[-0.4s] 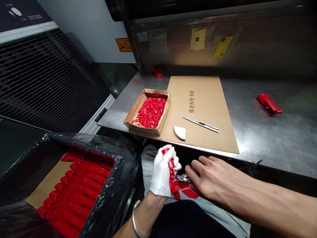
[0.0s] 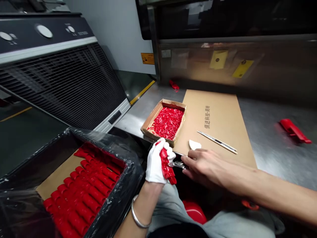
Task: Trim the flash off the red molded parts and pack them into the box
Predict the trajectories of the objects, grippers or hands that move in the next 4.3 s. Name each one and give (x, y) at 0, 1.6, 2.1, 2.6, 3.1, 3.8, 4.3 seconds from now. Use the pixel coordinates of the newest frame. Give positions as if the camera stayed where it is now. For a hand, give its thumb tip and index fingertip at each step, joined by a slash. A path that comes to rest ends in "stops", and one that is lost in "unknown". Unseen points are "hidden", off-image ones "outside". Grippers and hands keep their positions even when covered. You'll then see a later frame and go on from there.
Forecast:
red molded plastic part: (166, 165) (214, 145) (209, 141) stops
red molded plastic part: (295, 131) (285, 146) (261, 156) (212, 161) (237, 183) (234, 206) (199, 191)
metal cutting pliers: (181, 165) (296, 137) (276, 144) (224, 139) (248, 155) (249, 166) (245, 202)
silver utility knife: (218, 142) (218, 142) (218, 142) (220, 135) (266, 152) stops
left hand: (168, 138)/(164, 143) (220, 124)/(216, 124) (274, 160)/(259, 150) (218, 158)/(210, 156) (242, 181)/(230, 175) (214, 169)/(239, 187) (197, 162)/(208, 167)
right hand: (185, 170)/(189, 167) (285, 135)/(276, 135) (270, 145)/(254, 140) (221, 141)/(224, 140) (240, 164)/(236, 157) (240, 183)/(233, 170) (260, 219)/(239, 186)

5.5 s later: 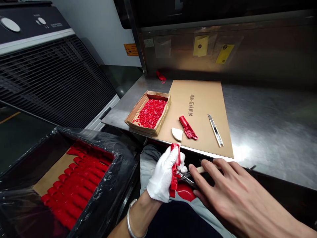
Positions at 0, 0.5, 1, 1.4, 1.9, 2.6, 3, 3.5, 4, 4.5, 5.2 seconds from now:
metal cutting pliers: (190, 180) (189, 180) (190, 177) (186, 176) (190, 177) (191, 177) (188, 178) (186, 176) (184, 175) (184, 178) (187, 178)
left hand: (179, 146)/(181, 152) (185, 152)/(189, 156) (183, 146)/(185, 151) (176, 146)/(178, 148) (180, 146)/(184, 152) (186, 146)/(187, 153) (186, 149)/(189, 152) (184, 147)/(186, 153) (179, 145)/(178, 152) (179, 149)/(183, 152) (178, 149)/(184, 151)
right hand: (209, 189)/(191, 166) (207, 188)/(192, 169) (196, 181)/(192, 166) (201, 181)/(193, 172) (199, 179)/(196, 169) (200, 179)/(197, 167) (204, 187)/(199, 176) (195, 174)/(191, 166) (197, 181)/(196, 176) (201, 196)/(193, 177) (206, 197)/(190, 168)

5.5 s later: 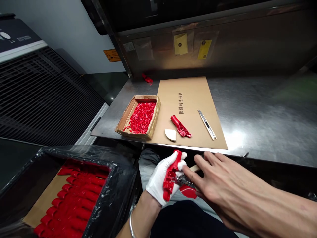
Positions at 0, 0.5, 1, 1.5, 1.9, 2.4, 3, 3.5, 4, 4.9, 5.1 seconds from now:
red molded plastic part: (171, 176) (169, 175) (168, 173) (149, 166) (116, 102) (136, 164) (145, 168) (151, 166) (150, 168) (163, 172) (163, 171)
metal cutting pliers: (185, 181) (184, 181) (182, 178) (162, 166) (148, 115) (231, 122) (226, 126) (233, 124) (224, 131) (165, 180) (164, 181)
left hand: (178, 152)/(184, 155) (178, 153)/(185, 158) (172, 150)/(177, 154) (151, 143)/(153, 145) (122, 99)/(118, 102) (129, 135)/(140, 131) (139, 139)/(150, 136) (144, 139)/(153, 135) (146, 140)/(157, 137) (162, 145)/(171, 142) (163, 146)/(171, 143)
right hand: (206, 194)/(186, 169) (204, 189)/(188, 175) (200, 187)/(185, 172) (173, 173)/(170, 165) (150, 119)/(158, 121) (225, 122)/(231, 119) (216, 122)/(218, 117) (205, 128)/(211, 127) unknown

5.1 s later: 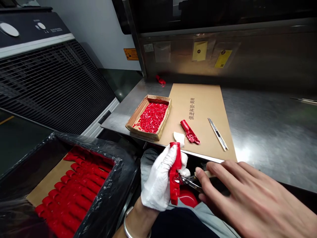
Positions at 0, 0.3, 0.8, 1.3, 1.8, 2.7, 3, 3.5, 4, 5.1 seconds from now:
red molded plastic part: (175, 173) (175, 172) (166, 164) (190, 162) (178, 159) (179, 160) (178, 158) (176, 158) (175, 157) (185, 166)
metal cutting pliers: (193, 182) (192, 181) (236, 137) (246, 140) stops
silver utility knife: (217, 134) (217, 134) (217, 134) (216, 128) (211, 161) (206, 161) (204, 160) (204, 160) (201, 159) (210, 162)
left hand: (177, 148)/(185, 146) (178, 147)/(185, 147) (165, 142)/(173, 142) (198, 167)/(193, 155) (183, 161)/(184, 155) (181, 163)/(185, 155) (182, 161)/(182, 154) (184, 161)/(178, 153) (183, 158)/(177, 151) (183, 170)/(190, 163)
right hand: (218, 194)/(201, 174) (221, 197)/(199, 179) (233, 146)/(232, 139) (210, 129)/(214, 127) (214, 161)/(218, 167) (208, 164)/(212, 170) (206, 163)/(212, 170) (204, 162)/(207, 170) (200, 162)/(202, 168) (213, 165)/(207, 164)

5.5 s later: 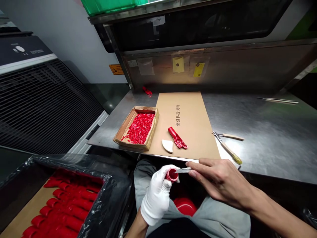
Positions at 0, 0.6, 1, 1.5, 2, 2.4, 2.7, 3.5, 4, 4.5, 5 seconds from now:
red molded plastic part: (177, 138) (177, 138) (177, 138) (177, 138) (177, 138) (173, 132) (192, 139) (178, 165) (175, 163) (180, 168) (171, 164)
red molded plastic part: (172, 175) (167, 173) (167, 173) (167, 171) (171, 180) (160, 143) (165, 132) (167, 140) stops
silver utility knife: (188, 171) (186, 168) (184, 173) (184, 163) (180, 166) (173, 130) (199, 130) (196, 160) (192, 161) (194, 161) (191, 160)
left hand: (171, 181)/(179, 172) (169, 177)/(173, 169) (169, 176)/(173, 168) (172, 173)/(170, 166) (177, 180)/(178, 173) (163, 143)/(159, 140) (166, 129)/(164, 131) (180, 171)/(185, 161) (179, 167)/(181, 159) (190, 172)/(183, 161) (177, 166)/(173, 158)
right hand: (194, 172)/(188, 169) (193, 171)/(187, 168) (191, 174)/(188, 174) (185, 170)/(189, 176) (174, 168)/(186, 176) (171, 132)/(176, 134) (187, 134)/(192, 136) (205, 161)/(197, 159) (199, 163)/(194, 161) (188, 164)/(198, 173) (197, 162)/(191, 156)

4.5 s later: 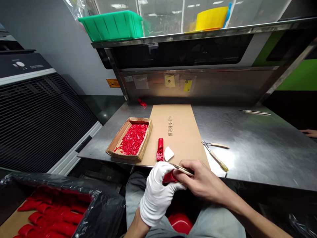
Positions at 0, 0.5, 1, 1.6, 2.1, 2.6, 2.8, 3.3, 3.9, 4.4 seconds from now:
red molded plastic part: (170, 177) (162, 174) (159, 173) (165, 182) (156, 190) (145, 188) (141, 190) (140, 201) (136, 208) (136, 209)
silver utility knife: (183, 170) (181, 169) (177, 172) (185, 158) (184, 147) (187, 149) stops
white wedge sponge: (168, 153) (168, 153) (168, 153) (168, 153) (168, 153) (169, 159) (169, 160) (132, 193) (127, 195) (115, 225)
left hand: (180, 181)/(174, 171) (168, 175)/(165, 168) (168, 172)/(162, 168) (172, 182)/(168, 174) (161, 174)/(165, 173) (143, 163)/(148, 161) (142, 164)/(149, 159) (146, 166)/(149, 171) (148, 171)/(151, 169) (150, 173)/(152, 173)
right hand: (178, 173)/(186, 181) (186, 170)/(181, 165) (181, 178)/(178, 174) (174, 161)/(179, 172) (180, 149)/(183, 155) (171, 159)/(168, 152) (174, 160)/(171, 153) (161, 200)/(144, 193) (160, 211)/(142, 202) (157, 215)/(141, 207)

